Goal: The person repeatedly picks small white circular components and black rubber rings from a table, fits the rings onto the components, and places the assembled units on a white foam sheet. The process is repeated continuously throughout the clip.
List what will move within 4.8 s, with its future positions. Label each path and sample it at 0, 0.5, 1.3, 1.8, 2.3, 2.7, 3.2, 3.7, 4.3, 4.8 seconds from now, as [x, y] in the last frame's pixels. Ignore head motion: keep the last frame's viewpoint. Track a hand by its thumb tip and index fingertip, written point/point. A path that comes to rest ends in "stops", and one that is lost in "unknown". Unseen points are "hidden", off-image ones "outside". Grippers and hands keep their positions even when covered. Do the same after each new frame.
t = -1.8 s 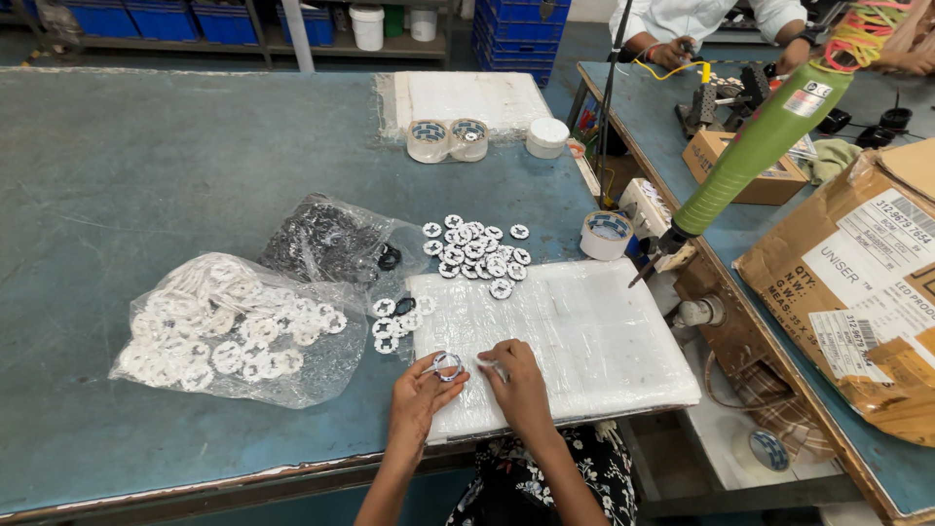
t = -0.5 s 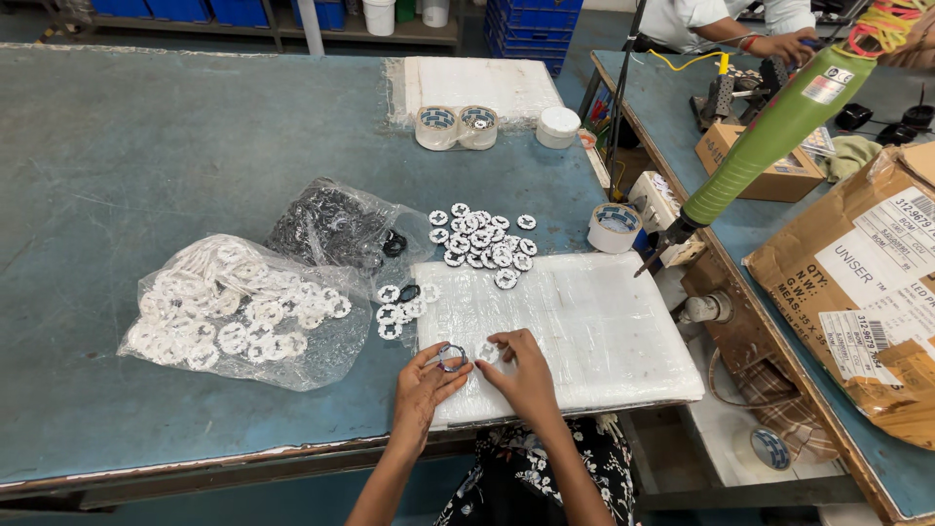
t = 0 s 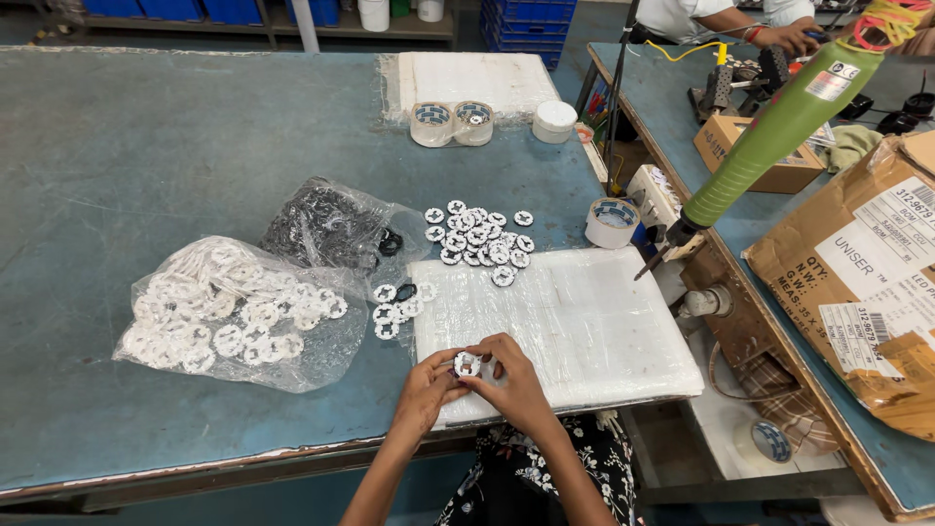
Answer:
black rubber ring: [465, 365] [465, 367] [447, 365] [451, 346] [458, 348] [470, 364] hidden hidden hidden hidden
white plastic disc: [467, 364] [468, 366] [448, 367] [451, 347] [458, 349] [471, 366] hidden hidden hidden hidden
black rubber ring: [405, 292] [405, 292] [405, 292] [405, 292] [405, 292] [405, 292] [405, 292] [443, 311] [486, 332] [492, 338]
small bunch of white plastic discs: [416, 300] [416, 300] [416, 300] [416, 300] [416, 300] [416, 300] [416, 300] [400, 312] [457, 327] [452, 323]
left hand: [457, 369]/[464, 350] [455, 368]/[463, 355] [434, 365]/[437, 359] [446, 340]/[444, 334] [450, 347]/[448, 344] [467, 353]/[463, 357] [471, 347]/[477, 339] [463, 349]/[472, 342] stops
right hand: [461, 381]/[467, 350] [459, 381]/[469, 354] [461, 363]/[458, 358] [462, 348]/[462, 342] [460, 355]/[467, 349] [469, 368]/[474, 363] [486, 216]/[493, 212] [387, 331]/[385, 294] [489, 335]/[479, 318] [493, 343]/[498, 326]

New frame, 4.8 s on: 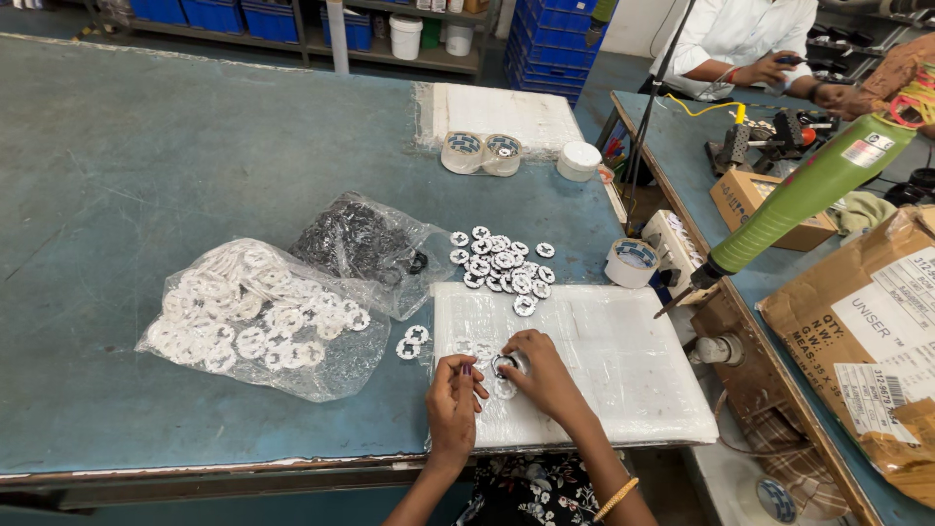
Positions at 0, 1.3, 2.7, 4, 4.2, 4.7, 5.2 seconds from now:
black rubber ring: [504, 365] [494, 402] [482, 377] [487, 369] [489, 371] stops
white plastic disc: [503, 387] [516, 373] [500, 381] [508, 378] [515, 374] [498, 375] [490, 379]
left hand: [468, 370]/[476, 365] [490, 388]/[501, 390] [479, 372]/[478, 368] [476, 355]/[503, 358] [477, 360]/[502, 360] [477, 365]/[503, 358] [478, 368]/[503, 363]
right hand: [502, 370]/[509, 354] [514, 389]/[516, 358] [498, 376]/[502, 383] [519, 374]/[519, 371] [524, 379]/[520, 362] [507, 378]/[508, 369] [498, 377]/[503, 375]

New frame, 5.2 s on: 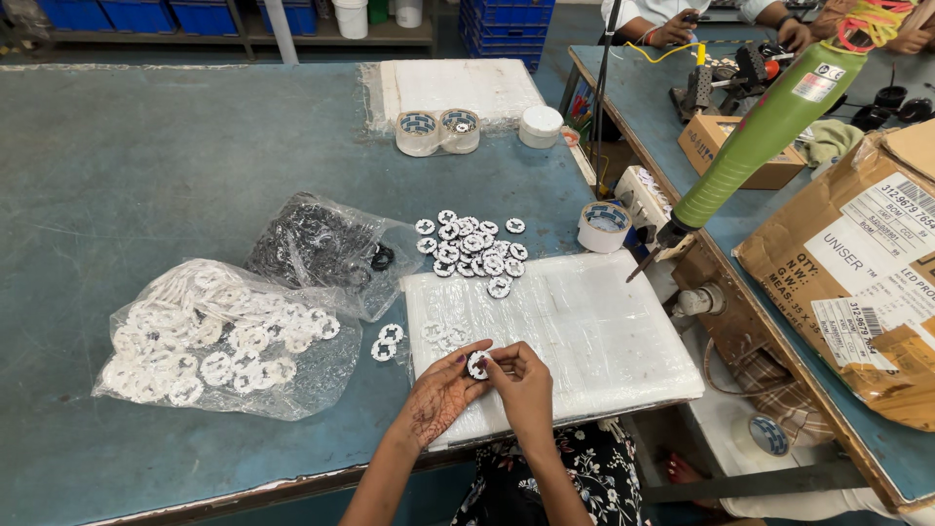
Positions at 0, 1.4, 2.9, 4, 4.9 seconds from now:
left hand: [465, 356]/[490, 347] [466, 357]/[489, 347] [480, 367]/[480, 359] [461, 310]/[460, 310] [376, 236]/[335, 211]

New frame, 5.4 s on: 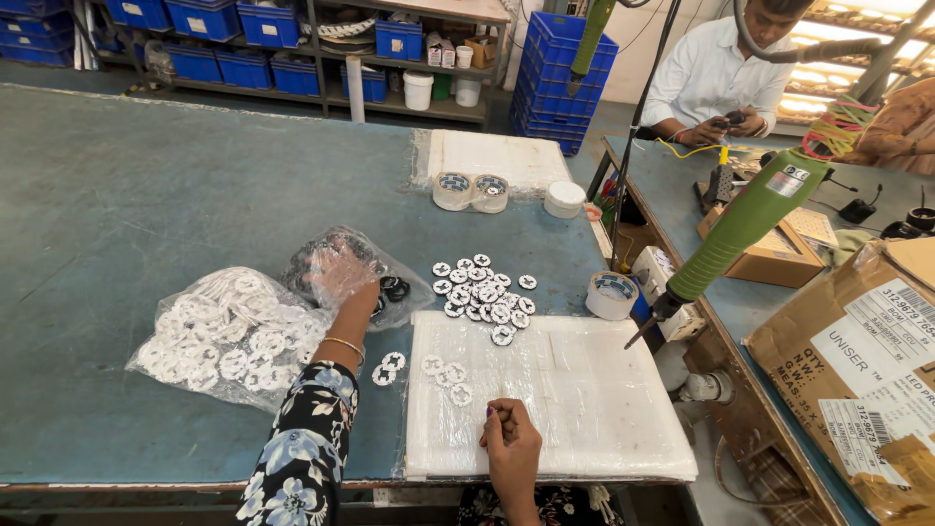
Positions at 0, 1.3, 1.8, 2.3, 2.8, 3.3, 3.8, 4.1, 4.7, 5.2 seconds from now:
white plastic disc: [460, 394] [460, 394] [460, 394] [460, 394] [518, 387] [514, 396] [510, 402] [511, 400] [508, 407] [506, 408]
black rubber ring: hidden hidden hidden [422, 349] [478, 402] [464, 412] stops
bunch of black rubber rings: [339, 263] [410, 315] [412, 323] [403, 337] stops
left hand: [376, 261]/[337, 230] [412, 321]/[414, 299] [410, 362]/[430, 335] [416, 353]/[419, 339] [469, 398]/[479, 392] [473, 408]/[483, 399] [449, 389]/[487, 378] [457, 403]/[485, 379] [455, 401]/[482, 378] [447, 382]/[477, 373]
right hand: [491, 413]/[488, 410] [491, 416]/[488, 411] [493, 416]/[489, 411] [453, 409]/[476, 382] [518, 394]/[522, 382] [518, 403]/[518, 394] [519, 413]/[514, 387] [512, 419]/[510, 386] [509, 434]/[507, 384] [489, 412]/[523, 402]

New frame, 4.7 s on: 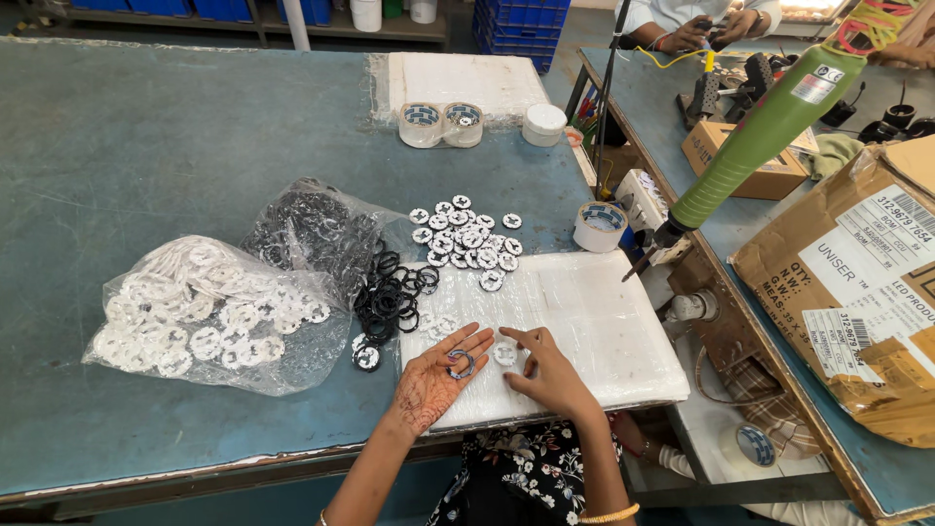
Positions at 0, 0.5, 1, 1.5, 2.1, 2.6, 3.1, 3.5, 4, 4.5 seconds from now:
white plastic disc: [505, 354] [504, 354] [509, 361] [479, 355] [468, 355] [476, 332] [462, 366] [473, 366] [471, 360] [468, 359]
black rubber ring: [459, 364] [456, 361] [453, 358] [466, 360] [459, 354] [473, 350] [453, 349] [463, 360] stops
left hand: [452, 354]/[477, 327] [442, 336]/[472, 323] [441, 333]/[466, 320] [465, 350]/[465, 316] [455, 342]/[453, 315] [475, 348]/[470, 318] [452, 344]/[444, 321] [439, 331]/[481, 334] [449, 333]/[485, 334] [453, 335]/[482, 335]
right hand: [509, 379]/[503, 330] [487, 360]/[520, 346] [494, 368]/[514, 352] [481, 364]/[480, 347] [473, 370]/[468, 358] [479, 343]/[476, 321] [466, 376]/[460, 356] [479, 380]/[468, 354] [471, 379]/[465, 344] [462, 377]/[468, 342]

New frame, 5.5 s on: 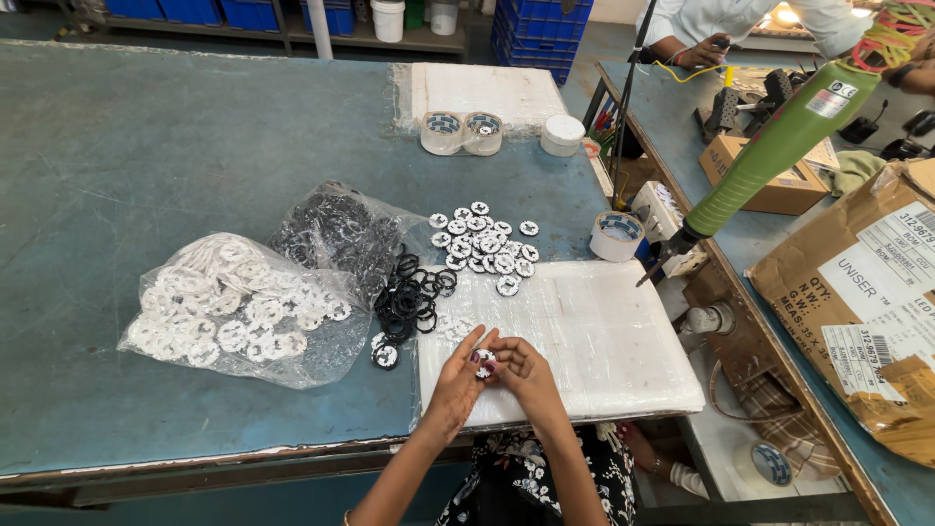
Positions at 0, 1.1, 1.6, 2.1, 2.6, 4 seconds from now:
black rubber ring: [482, 364] [495, 360] [499, 364] [497, 360] [501, 358] hidden
left hand: [479, 351]/[486, 328] [492, 363]/[493, 357] [493, 365]/[494, 363] [487, 364]/[488, 359] [489, 362]/[488, 350] [486, 361]/[490, 340]
right hand: [490, 366]/[485, 348] [498, 365]/[497, 359] [509, 372]/[506, 363] [503, 364]/[502, 355] [510, 355]/[506, 357] [585, 434]/[588, 417]

